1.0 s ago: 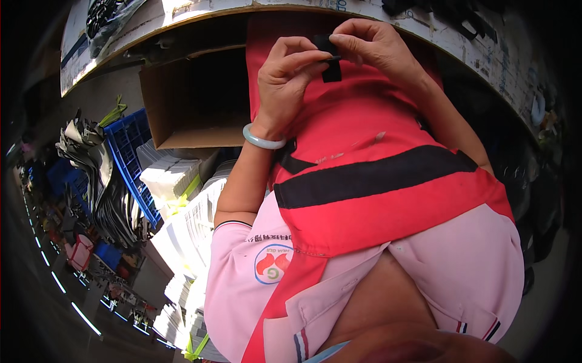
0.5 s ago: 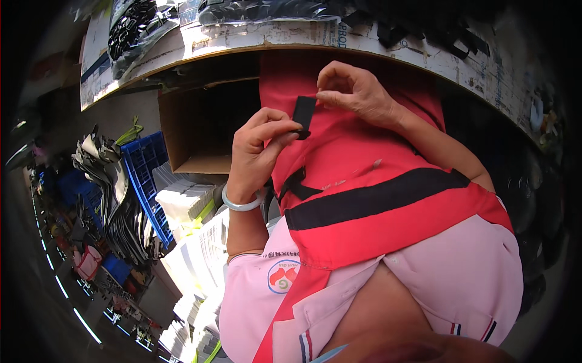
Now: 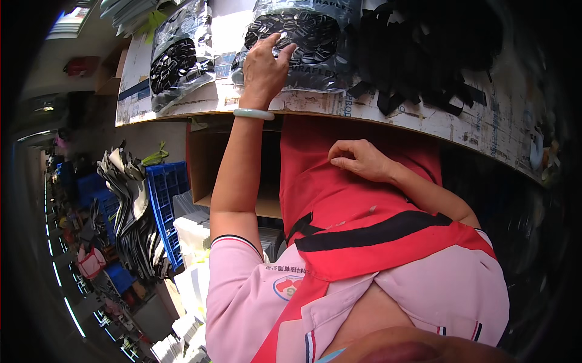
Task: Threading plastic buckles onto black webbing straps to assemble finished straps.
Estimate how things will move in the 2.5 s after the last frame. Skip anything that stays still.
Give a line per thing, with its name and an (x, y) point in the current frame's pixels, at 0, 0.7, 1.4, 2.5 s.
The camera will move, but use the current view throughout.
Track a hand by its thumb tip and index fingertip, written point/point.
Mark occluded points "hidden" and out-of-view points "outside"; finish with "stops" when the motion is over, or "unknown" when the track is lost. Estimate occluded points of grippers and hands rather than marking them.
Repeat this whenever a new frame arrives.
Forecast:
handful of black plastic buckles: hidden (274, 40) (341, 125) (339, 160)
left hand: (294, 49)/(273, 37) (276, 20)/(278, 23) (340, 99)/(350, 93) (339, 141)/(345, 151)
right hand: (335, 162)/(333, 161) (340, 161)/(336, 158) (355, 108)/(351, 108) (404, 83)/(405, 74)

